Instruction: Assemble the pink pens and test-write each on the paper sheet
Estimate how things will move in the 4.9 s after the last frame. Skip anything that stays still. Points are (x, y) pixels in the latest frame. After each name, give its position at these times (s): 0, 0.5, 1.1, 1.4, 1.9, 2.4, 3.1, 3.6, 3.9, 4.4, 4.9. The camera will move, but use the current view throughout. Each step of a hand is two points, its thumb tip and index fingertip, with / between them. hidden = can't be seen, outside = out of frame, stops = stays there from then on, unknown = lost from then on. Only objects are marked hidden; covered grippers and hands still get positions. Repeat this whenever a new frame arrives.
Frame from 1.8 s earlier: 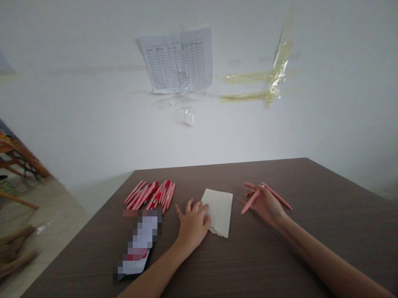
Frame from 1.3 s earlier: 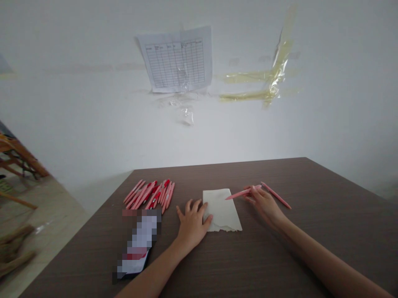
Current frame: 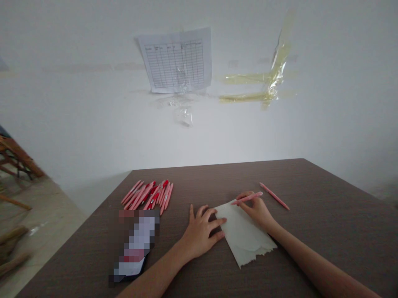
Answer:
pink pen: (247, 199) (245, 199) (243, 200) (243, 200) (245, 199) (247, 198) (254, 192) (255, 193) (256, 195) (259, 195) (258, 189)
right hand: (238, 201)/(237, 203) (236, 201)/(235, 205) (234, 202)/(233, 207) (235, 202)/(233, 207) (236, 202)/(235, 207) (238, 200)/(238, 206) (247, 192)/(244, 198) (251, 189)/(247, 185) (269, 179)/(260, 192) (271, 178)/(267, 194) (260, 182)/(253, 180)

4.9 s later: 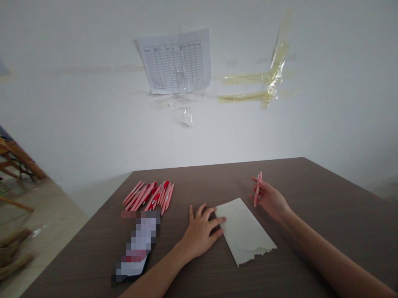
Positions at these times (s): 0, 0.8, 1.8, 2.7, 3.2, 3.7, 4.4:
pink pen: (257, 189) (267, 191) hidden hidden hidden hidden hidden
cream paper sheet with torn edge: (243, 230) (243, 230) (221, 217) (199, 205) stops
left hand: (224, 232)/(226, 219) (224, 231)/(226, 219) (214, 219)/(211, 208) (199, 215)/(195, 203) (176, 202)/(173, 195) (174, 204)/(175, 200) (169, 203)/(172, 201)
right hand: (260, 181)/(253, 180) (264, 189)/(263, 187) (261, 189)/(259, 186) (260, 190)/(257, 186) stops

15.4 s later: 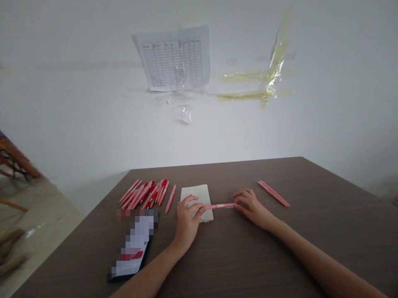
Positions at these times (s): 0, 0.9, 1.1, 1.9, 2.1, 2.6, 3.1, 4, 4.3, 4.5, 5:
pink pen front section with refill: (208, 207) (207, 207) (208, 207) (208, 205) (209, 204) (210, 205) (215, 213) stops
pink pen barrel: (225, 205) (224, 206) (225, 205) (231, 200) (233, 199) (235, 195) (235, 197) (232, 200) (229, 211) stops
left hand: (203, 207)/(205, 206) (203, 205)/(204, 206) (203, 205)/(205, 205) (202, 206)/(203, 206) (201, 206)/(202, 206) (201, 207)/(202, 207) (207, 216)/(207, 215) (208, 216)/(208, 212) (209, 217)/(210, 213) (210, 219)/(214, 217) unknown
right hand: (235, 205)/(234, 206) (234, 206)/(231, 204) (234, 205)/(233, 208) (239, 199)/(237, 199) (240, 198)/(238, 198) (243, 195)/(241, 196) (243, 196)/(242, 197) (239, 200)/(237, 199) (237, 208)/(233, 207) stops

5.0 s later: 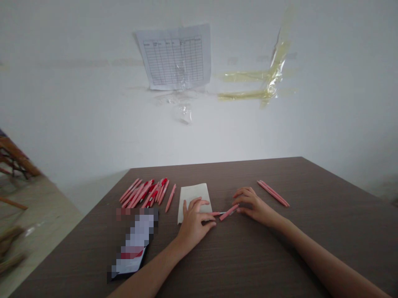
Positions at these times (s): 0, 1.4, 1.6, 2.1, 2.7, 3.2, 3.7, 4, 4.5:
pink pen barrel: (229, 212) (231, 210) (232, 210) (234, 210) (235, 204) (234, 199) stops
right hand: (237, 209)/(233, 207) (238, 207)/(235, 204) (239, 207)/(235, 205) (240, 206)/(237, 204) (242, 201)/(239, 198) (243, 201)/(241, 198) (243, 203)/(240, 199) (243, 209)/(239, 192) (242, 209)/(239, 194)

